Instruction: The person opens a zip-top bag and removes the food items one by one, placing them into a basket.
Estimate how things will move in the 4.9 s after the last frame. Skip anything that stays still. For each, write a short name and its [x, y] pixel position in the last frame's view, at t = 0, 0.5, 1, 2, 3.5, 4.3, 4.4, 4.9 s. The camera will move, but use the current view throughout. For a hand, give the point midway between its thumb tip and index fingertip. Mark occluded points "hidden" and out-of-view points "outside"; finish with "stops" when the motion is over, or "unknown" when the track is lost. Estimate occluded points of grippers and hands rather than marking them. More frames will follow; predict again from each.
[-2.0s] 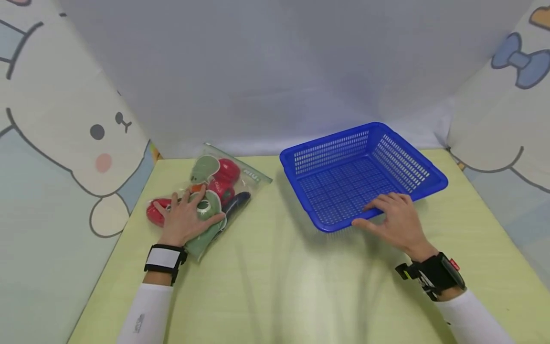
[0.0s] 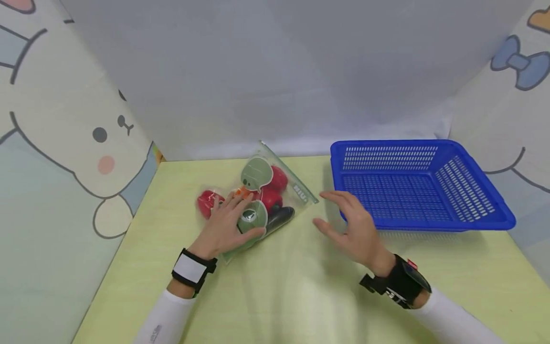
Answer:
clear zip-top bag with green cartoon print: [255, 202] [253, 202] [252, 201] [257, 197] [249, 200] [267, 196] [266, 195] [272, 196]
red bell pepper: [277, 179] [277, 179] [277, 179] [288, 193] [277, 197] [282, 189] [282, 190] [292, 194]
red bell pepper: [271, 199] [270, 199] [268, 199] [262, 202] [249, 202] [254, 210] [252, 208] [258, 208]
dark purple eggplant: [276, 220] [276, 221] [274, 221] [257, 224] hidden [232, 217] [229, 212] [230, 202]
orange carrot with green top: [243, 193] [245, 194] [245, 190] [249, 187] hidden hidden hidden [285, 220]
left hand: [262, 212] [246, 221] [245, 220] [241, 206] [270, 213] [243, 183] [240, 177] [232, 163]
right hand: [322, 206] [299, 186] [306, 194] [309, 207] [307, 193] [332, 173] [334, 170] [341, 165]

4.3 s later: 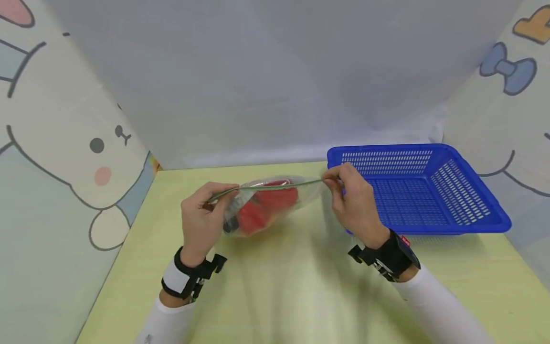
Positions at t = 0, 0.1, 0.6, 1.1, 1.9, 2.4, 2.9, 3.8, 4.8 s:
clear zip-top bag with green cartoon print: [265, 203] [264, 202] [271, 203] [273, 208] [268, 214] [269, 215] [271, 214] [274, 211] [276, 209]
red bell pepper: [279, 196] [280, 196] [290, 200] [286, 211] hidden hidden [290, 221] [287, 213] [290, 210]
red bell pepper: [252, 217] [250, 215] [256, 215] [254, 221] hidden hidden [268, 230] [256, 226] [260, 226]
dark purple eggplant: [230, 225] [227, 219] [228, 210] [232, 220] [216, 226] [217, 227] hidden hidden [232, 225]
orange carrot with green top: hidden hidden [284, 227] [280, 233] [279, 240] [277, 243] [279, 239] [282, 235] [287, 233]
left hand: [241, 190] [237, 184] [229, 170] [241, 173] [321, 180] [322, 184] [302, 184] [256, 181] [220, 183]
right hand: [329, 179] [331, 176] [337, 171] [336, 176] [328, 181] [332, 183] [336, 180] [344, 175] [354, 174]

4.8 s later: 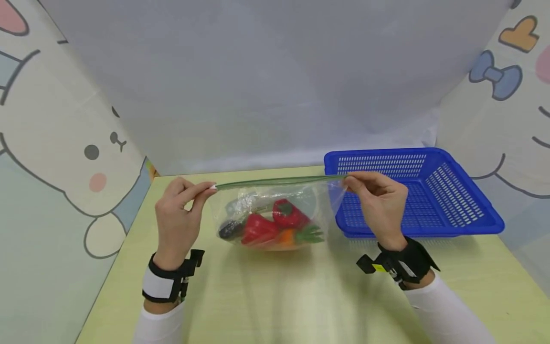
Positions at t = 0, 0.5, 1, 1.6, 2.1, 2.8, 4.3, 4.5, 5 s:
clear zip-top bag with green cartoon print: [275, 213] [274, 216] [276, 224] [278, 227] [279, 233] [282, 233] [287, 226] [288, 223] [291, 223]
red bell pepper: [289, 214] [288, 217] [289, 228] [290, 233] [293, 237] hidden hidden hidden hidden
red bell pepper: [260, 230] [260, 233] [261, 239] [263, 243] [264, 248] [269, 250] [270, 237] [274, 233] [274, 240]
dark purple eggplant: [231, 229] [232, 231] [234, 237] [236, 241] [236, 247] [242, 247] hidden hidden hidden
orange carrot with green top: [286, 237] [287, 241] [288, 250] [290, 252] [291, 255] [295, 263] hidden hidden hidden
left hand: [219, 188] [223, 191] [231, 199] [256, 196] [273, 220] [279, 198] [280, 207] [280, 208] [279, 202]
right hand: [352, 177] [314, 194] [289, 204] [297, 218] [296, 223] [298, 257] [281, 221] [282, 217] [292, 220]

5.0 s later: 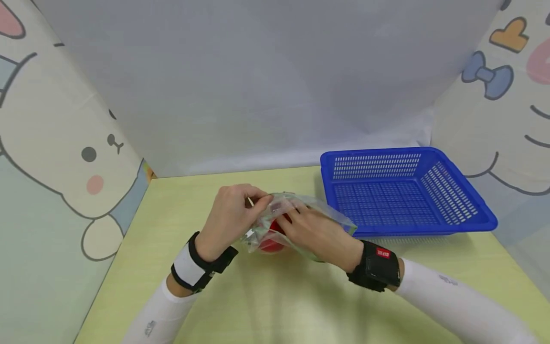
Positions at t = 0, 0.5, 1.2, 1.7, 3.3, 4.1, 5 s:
clear zip-top bag with green cartoon print: [288, 223] [285, 223] [289, 227] [291, 229] [285, 231] [283, 234] [280, 234]
red bell pepper: hidden [311, 233] [358, 184] [347, 184] [346, 178] stops
red bell pepper: [272, 239] [271, 243] [272, 245] [272, 247] [274, 248] [259, 246] [288, 240]
dark purple eggplant: hidden [246, 243] [246, 247] [246, 249] [247, 252] hidden [256, 258]
orange carrot with green top: hidden [281, 226] [289, 230] [288, 231] [282, 230] hidden [266, 230]
right hand: [289, 220] [317, 238] [361, 188] [349, 185] [293, 232] [263, 241] [289, 241]

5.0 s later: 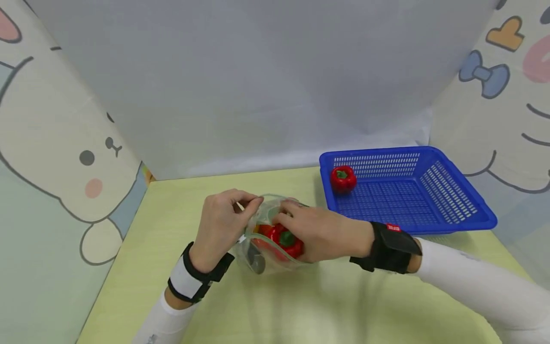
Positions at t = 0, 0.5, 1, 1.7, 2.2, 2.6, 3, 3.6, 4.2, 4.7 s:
clear zip-top bag with green cartoon print: [279, 235] [283, 233] [288, 232] [288, 232] [288, 231] [289, 231] [289, 229] [286, 233] [281, 236] [284, 232]
red bell pepper: [288, 240] [335, 216] [369, 182] [369, 177] stops
dark purple eggplant: [255, 259] [256, 259] [257, 259] [259, 259] [260, 257] [260, 256] [262, 255] [264, 257] [264, 252] [268, 241]
orange carrot with green top: [266, 231] [280, 237] [282, 237] [283, 237] [283, 237] [284, 235] [284, 235] [274, 230] [264, 226] [261, 226]
right hand: [288, 241] [334, 222] [366, 185] [371, 179] [370, 172] [351, 166] [313, 205] [265, 244] [259, 257] [273, 247]

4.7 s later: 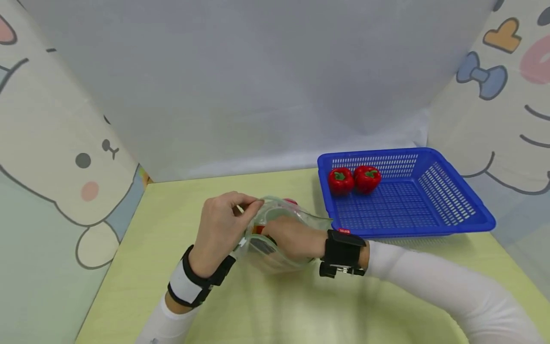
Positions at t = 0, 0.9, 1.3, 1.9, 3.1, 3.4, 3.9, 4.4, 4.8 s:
dark purple eggplant: [265, 246] [325, 214] [364, 195] [374, 191] [372, 206] stops
orange carrot with green top: [259, 229] [277, 238] [280, 236] [279, 235] [281, 236] [282, 236] [279, 235] [267, 231] [271, 233]
right hand: [271, 250] [338, 211] [384, 187] [391, 182] [380, 187] [353, 197] [294, 242] [277, 248] [275, 247]

